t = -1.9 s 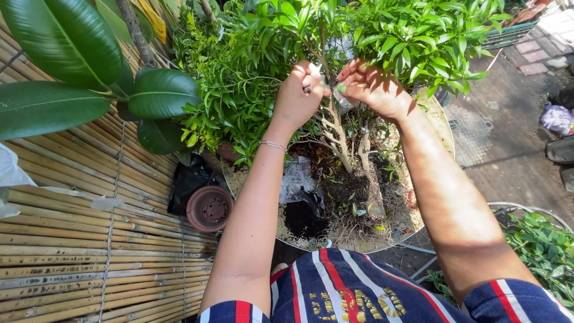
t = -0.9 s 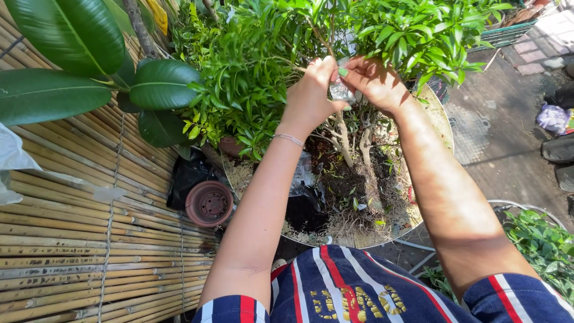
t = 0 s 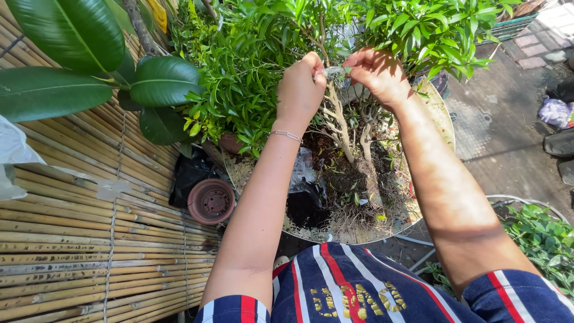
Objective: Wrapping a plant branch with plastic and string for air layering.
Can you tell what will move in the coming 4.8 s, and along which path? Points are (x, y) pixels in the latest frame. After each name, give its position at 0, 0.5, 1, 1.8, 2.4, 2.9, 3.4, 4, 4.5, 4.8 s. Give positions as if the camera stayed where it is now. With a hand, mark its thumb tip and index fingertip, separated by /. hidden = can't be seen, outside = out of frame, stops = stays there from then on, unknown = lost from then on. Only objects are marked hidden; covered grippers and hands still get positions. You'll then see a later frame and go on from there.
clear plastic strip: (334, 72) (333, 70) (329, 70) (338, 64) (344, 61) (347, 58) (350, 58) (352, 59) (351, 58) (359, 61)
left hand: (322, 71)/(319, 71) (318, 73)/(318, 64) (320, 70)/(317, 68) (328, 56)/(326, 56) (336, 56)/(317, 59) (324, 63)/(332, 57) (338, 59)/(350, 46) (345, 53)/(346, 51) (335, 52)/(332, 49) (354, 60)/(336, 56)
right hand: (347, 70)/(346, 67) (344, 74)/(343, 63) (342, 72)/(344, 66) (350, 57)/(346, 59) (349, 61)/(350, 58) (350, 54)/(355, 61) (355, 52)/(350, 58) (358, 52)/(351, 53) (357, 53)/(351, 50) (353, 57)/(348, 53)

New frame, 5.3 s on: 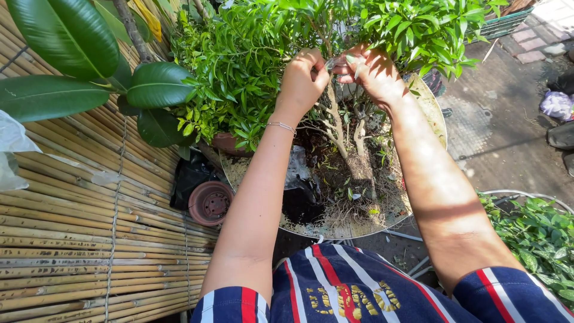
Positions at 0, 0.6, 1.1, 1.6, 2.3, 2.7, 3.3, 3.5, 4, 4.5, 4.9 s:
left hand: (325, 67)/(320, 68) (332, 66)/(329, 66) (319, 60)/(323, 51) (321, 68)/(328, 60) (317, 69)/(315, 69) (324, 64)/(323, 65) (317, 56)/(312, 58) (321, 60)/(317, 61) (322, 63)/(319, 63) (324, 66)/(319, 53) (325, 69)/(316, 59)
right hand: (350, 55)/(341, 54) (348, 52)/(343, 49) (349, 44)/(340, 48) (338, 54)/(336, 59) (337, 61)/(337, 64) (330, 85)/(337, 65) (344, 59)/(340, 59) stops

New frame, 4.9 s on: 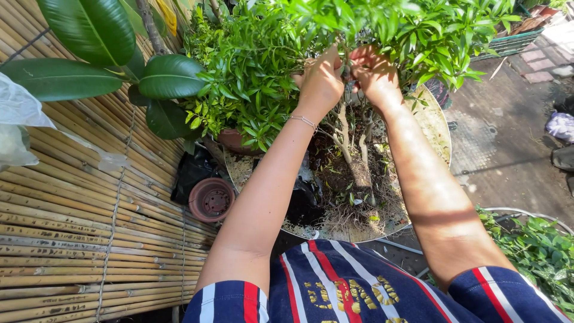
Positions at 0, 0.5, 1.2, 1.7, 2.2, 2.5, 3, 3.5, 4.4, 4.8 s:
clear plastic strip: (346, 72) (345, 73) (346, 70) (346, 68) (348, 67) (352, 65) (357, 66) (349, 53) (359, 15) (349, 13)
left hand: (337, 74)/(329, 64) (333, 76)/(331, 70) (339, 73)/(335, 59) (330, 84)/(336, 70) (339, 71)/(342, 66) (340, 75)/(347, 66) (345, 77)/(346, 69) (342, 76)/(343, 64) (350, 28)/(363, 14) (343, 18)/(346, 9)
right hand: (357, 63)/(355, 63) (348, 72)/(349, 71) (351, 71)/(349, 68) (350, 70)/(348, 62) (352, 67)/(356, 51) (349, 70)/(356, 56) (371, 47)/(366, 44) (363, 35)/(357, 38) (355, 15)/(353, 24) (351, 7)/(349, 10)

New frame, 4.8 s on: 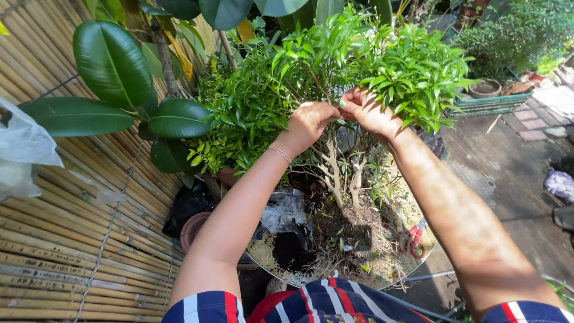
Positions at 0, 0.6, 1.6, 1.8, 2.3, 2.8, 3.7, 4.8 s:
clear plastic strip: (339, 110) (331, 119) (331, 125) (332, 126) (329, 125) (326, 128) (328, 127) (322, 129)
left hand: (333, 117)/(335, 111) (329, 123)/(327, 117) (324, 128)/(329, 123) (325, 128)/(328, 125) (327, 141)/(328, 139) (328, 143)/(326, 142) (328, 136)/(324, 136) (316, 130)/(314, 126)
right hand: (341, 103)/(340, 105) (334, 121)/(334, 117) (336, 124)/(334, 120) (337, 125)/(335, 120) (332, 125)/(332, 119) (330, 125)/(328, 116) (332, 127)/(333, 104) (330, 135)/(331, 124)

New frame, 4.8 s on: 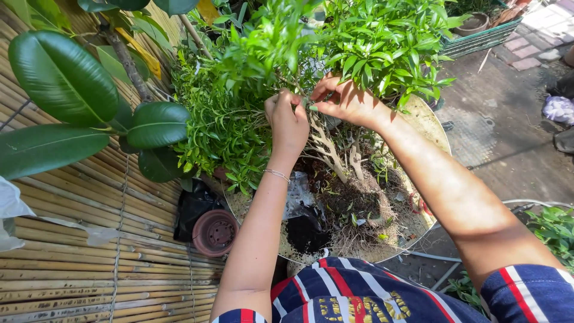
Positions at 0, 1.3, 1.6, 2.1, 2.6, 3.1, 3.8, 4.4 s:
clear plastic strip: (306, 103) (305, 103) (303, 102) (305, 100) (304, 100) (305, 99) (309, 103) (316, 98)
left hand: (300, 105)/(298, 102) (296, 108)/(296, 104) (298, 105)/(294, 103) (302, 103)/(297, 103) (292, 104)/(289, 102) (292, 102)/(291, 100) (289, 100)/(286, 99) (306, 109)/(311, 104)
right hand: (316, 108)/(314, 96) (311, 99)/(309, 95) (311, 107)/(310, 98) (318, 108)/(312, 102) (314, 101)/(316, 93) (315, 102)/(317, 88) (321, 99)/(323, 100) (326, 95)/(326, 88)

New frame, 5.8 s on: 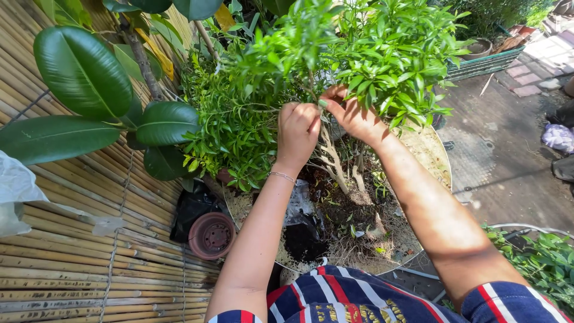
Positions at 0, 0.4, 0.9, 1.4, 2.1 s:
left hand: (320, 117)/(319, 112) (314, 118)/(313, 114) (315, 117)/(315, 113) (314, 117)/(316, 110) (310, 113)/(307, 110)
right hand: (326, 103)/(326, 99) (327, 115)/(323, 110) (324, 112)/(318, 106) (326, 108)/(323, 104) (320, 120)/(322, 109)

